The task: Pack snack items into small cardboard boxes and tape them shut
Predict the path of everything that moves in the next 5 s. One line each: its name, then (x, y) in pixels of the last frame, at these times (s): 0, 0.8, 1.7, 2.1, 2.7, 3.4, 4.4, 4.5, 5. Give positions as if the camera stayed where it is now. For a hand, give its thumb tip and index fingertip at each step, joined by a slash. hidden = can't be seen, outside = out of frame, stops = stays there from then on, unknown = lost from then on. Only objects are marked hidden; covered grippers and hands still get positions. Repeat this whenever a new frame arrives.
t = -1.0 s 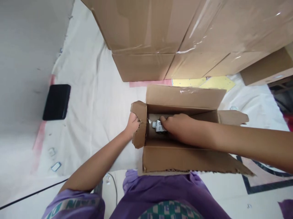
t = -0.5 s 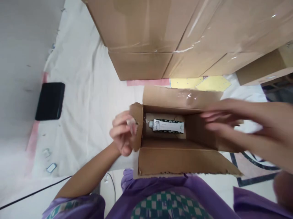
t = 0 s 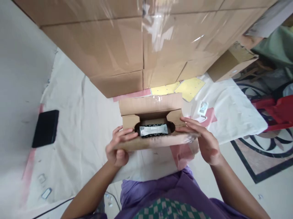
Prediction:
small brown cardboard box with glossy taped flaps: (155, 127) (147, 128) (151, 124) (151, 124) (151, 124) (151, 124) (156, 126) (152, 125) (148, 124)
strip of clear tape: hidden hidden hidden hidden (202, 120) (202, 126) (204, 138) (193, 134) (167, 118)
right hand: (205, 147)/(185, 123) (215, 113)/(220, 105) (204, 108)/(203, 102) (214, 106)/(203, 100) (213, 107)/(201, 102) (219, 109)/(213, 101) (206, 145)/(206, 148) (191, 140)/(192, 143) (164, 121)/(164, 124)

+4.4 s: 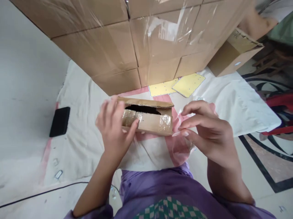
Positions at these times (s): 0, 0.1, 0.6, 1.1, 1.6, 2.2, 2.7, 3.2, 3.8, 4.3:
small brown cardboard box with glossy taped flaps: (146, 117) (143, 116) (140, 116) (138, 116) (140, 116) (140, 115) (142, 115) (259, 107) (239, 68) (185, 57)
strip of clear tape: (179, 122) (170, 119) (156, 109) (155, 109) (157, 110) (158, 109) hidden hidden hidden hidden
left hand: (134, 122)/(126, 106) (137, 121)/(140, 105) (147, 129)/(148, 113) (152, 131)/(153, 118) (153, 131)/(153, 119) (153, 131)/(154, 120) (153, 130)/(158, 122) (152, 133)/(156, 138) (110, 109)/(112, 111) (92, 67)/(83, 61)
right hand: (180, 128)/(181, 130) (167, 124)/(170, 127) (154, 112)/(154, 115) (154, 111)/(154, 114) (155, 112)/(155, 115) (160, 110)/(160, 109) (161, 135)/(172, 104) (243, 135)/outside (232, 74)/(266, 61) (82, 103)/(83, 92)

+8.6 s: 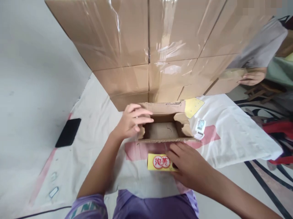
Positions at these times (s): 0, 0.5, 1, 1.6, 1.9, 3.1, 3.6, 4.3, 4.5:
small brown cardboard box with ragged flaps: (165, 125) (150, 121) (148, 120) (148, 118) (152, 119) (160, 125) (159, 126) (161, 123) (161, 124)
yellow snack box: (165, 162) (173, 97) (153, 122) (152, 123) (158, 124) (162, 125) stops
left hand: (137, 130)/(149, 123) (133, 129)/(137, 129) (121, 120)/(130, 124) (123, 119)/(130, 123) (122, 119)/(131, 124) (128, 121)/(136, 126) stops
right hand: (172, 166)/(167, 159) (182, 121)/(187, 104) (168, 129)/(167, 123) (161, 113)/(160, 110) (162, 123)/(165, 120) (173, 133)/(174, 127) (177, 130)/(172, 124) (179, 129)/(175, 126) (180, 129)/(174, 126)

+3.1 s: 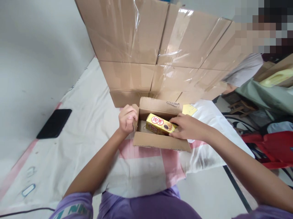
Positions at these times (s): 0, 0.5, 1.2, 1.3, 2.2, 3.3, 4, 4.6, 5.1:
small brown cardboard box with ragged flaps: (160, 124) (160, 125) (162, 122) (162, 123) (161, 121) (167, 127) (164, 128) (161, 130) (160, 129)
yellow snack box: (161, 125) (161, 124) (162, 124) (163, 124) (163, 124) (170, 123) (167, 126) stops
left hand: (131, 116)/(136, 122) (130, 116)/(136, 122) (130, 116)/(137, 123) (130, 117)/(137, 123) (131, 119)/(137, 125) (142, 121)/(145, 116) (146, 127)/(145, 109) (143, 119)/(139, 117) (140, 118)/(135, 117)
right hand: (171, 133)/(172, 128) (174, 130)/(170, 125) (176, 130)/(172, 127) (177, 130)/(172, 127) (175, 126)/(168, 123) (177, 126)/(174, 116) (183, 119)/(183, 105) (190, 121)/(181, 115) (188, 119)/(179, 115)

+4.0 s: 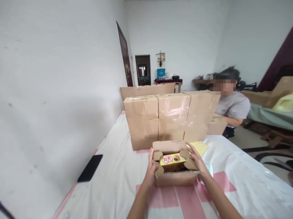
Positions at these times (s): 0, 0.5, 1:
left hand: (158, 164)/(155, 148) (155, 157)/(152, 156) (153, 156)/(149, 156)
right hand: (190, 155)/(187, 142) (195, 156)/(187, 151) (193, 155)/(186, 151)

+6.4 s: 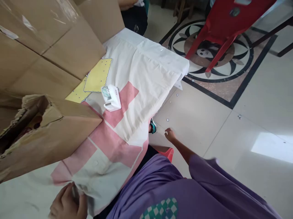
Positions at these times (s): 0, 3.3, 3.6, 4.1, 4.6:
right hand: (163, 131)/(164, 130) (163, 126)/(164, 125) (155, 135)/(155, 132) (153, 133)/(154, 132) (156, 126)/(156, 127)

